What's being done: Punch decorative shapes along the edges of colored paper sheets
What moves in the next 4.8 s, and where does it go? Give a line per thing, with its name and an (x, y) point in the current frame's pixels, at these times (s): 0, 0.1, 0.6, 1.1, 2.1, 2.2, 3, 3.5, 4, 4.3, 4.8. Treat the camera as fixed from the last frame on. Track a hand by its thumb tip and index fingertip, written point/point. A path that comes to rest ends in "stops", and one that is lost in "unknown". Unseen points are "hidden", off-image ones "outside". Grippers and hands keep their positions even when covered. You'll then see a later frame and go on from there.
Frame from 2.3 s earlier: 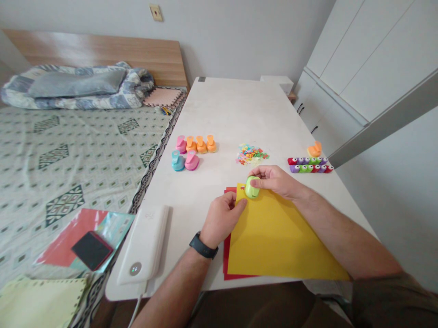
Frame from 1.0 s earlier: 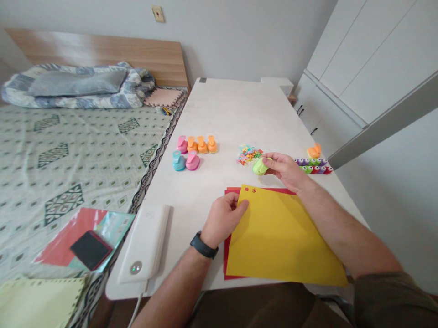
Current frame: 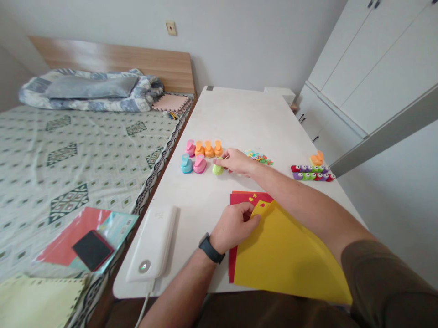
light green craft punch: (218, 168) (213, 168) (208, 165) stops
right hand: (209, 163)/(219, 162) (205, 161)/(216, 164) (206, 160)/(216, 164) (245, 188)/(248, 191) (265, 166)/(262, 171) (268, 164)/(265, 169) (268, 164)/(266, 170) (277, 169)/(277, 178) (279, 162)/(275, 171) (276, 167)/(276, 179) (277, 165)/(273, 174)

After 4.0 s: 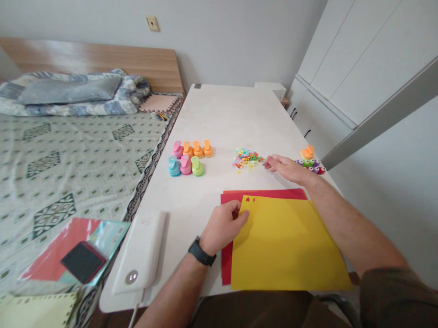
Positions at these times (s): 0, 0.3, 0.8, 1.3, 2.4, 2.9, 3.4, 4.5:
right hand: (268, 159)/(266, 168) (265, 163)/(267, 175) (266, 162)/(264, 171) (263, 156)/(261, 166) (261, 149)/(258, 159) (250, 151)/(245, 162) (241, 152)/(236, 164) (262, 142)/(261, 153)

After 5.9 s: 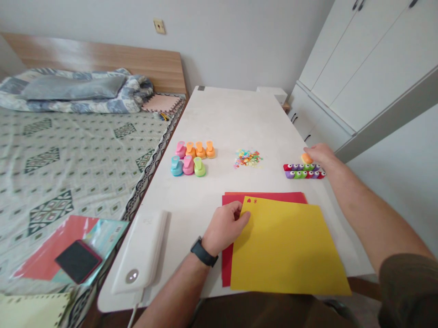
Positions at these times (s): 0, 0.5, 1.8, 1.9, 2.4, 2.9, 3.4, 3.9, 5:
orange craft punch: (307, 158) (308, 141) (263, 191) (263, 191) (263, 191) (263, 192) (262, 193) (262, 191) (230, 161)
yellow paper sheet: (283, 244) (284, 243) (276, 236) stops
left hand: (249, 212)/(244, 220) (249, 211)/(245, 218) (248, 205)/(246, 205) (247, 205)/(246, 205) (247, 205)/(246, 206) (247, 206)/(246, 206) (248, 206)/(247, 207) (248, 206)/(246, 207) (246, 208)/(244, 210)
right hand: (304, 150)/(310, 151) (306, 137)/(311, 138) (263, 190)/(258, 185) (263, 191)/(258, 185) (263, 191)/(259, 185) (262, 191)/(259, 185) (260, 191)/(259, 186) (261, 190)/(259, 184) (224, 156)/(229, 160)

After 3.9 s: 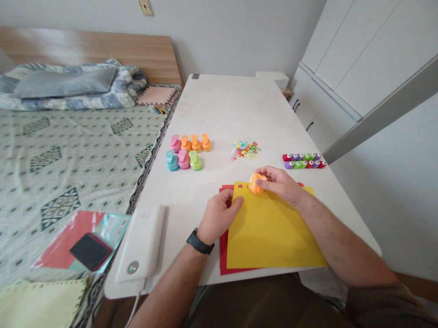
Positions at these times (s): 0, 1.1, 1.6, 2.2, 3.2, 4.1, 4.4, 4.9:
orange craft punch: (257, 183) (225, 153) (214, 155) (221, 151) (248, 144) (240, 144) (217, 157) (205, 158)
left hand: (244, 199)/(243, 200) (242, 200)/(241, 203) (241, 201)/(240, 204) stops
right hand: (257, 183)/(255, 176) (217, 149)/(223, 152) (211, 144)/(215, 154) (218, 141)/(215, 153) (243, 139)/(246, 139) (235, 134)/(239, 140) (208, 149)/(216, 150) (198, 149)/(208, 154)

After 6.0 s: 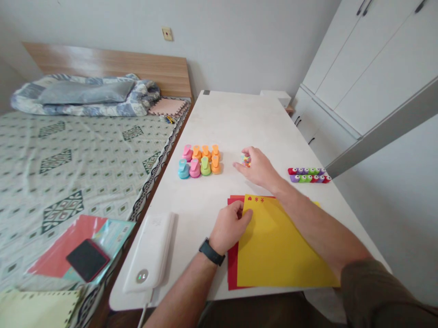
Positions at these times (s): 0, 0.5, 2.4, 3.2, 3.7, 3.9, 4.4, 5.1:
right hand: (235, 164)/(242, 153) (303, 161)/(309, 157) (312, 168)/(314, 165) stops

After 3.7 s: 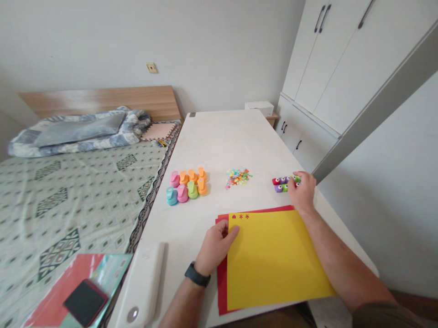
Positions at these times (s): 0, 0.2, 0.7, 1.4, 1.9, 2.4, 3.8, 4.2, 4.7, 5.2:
small red craft punch: (276, 181) (276, 181) (276, 181) (276, 181) (276, 181) (276, 181) (276, 181) (261, 187) (255, 206) (255, 210)
right hand: (292, 179)/(294, 174) (293, 179)/(294, 174) (293, 180)/(294, 174) (293, 180)/(294, 174) (292, 179)/(293, 174) (292, 179)/(293, 174) (275, 181)/(277, 180) (264, 187)/(264, 185) (257, 211)/(254, 202) (256, 216)/(249, 206)

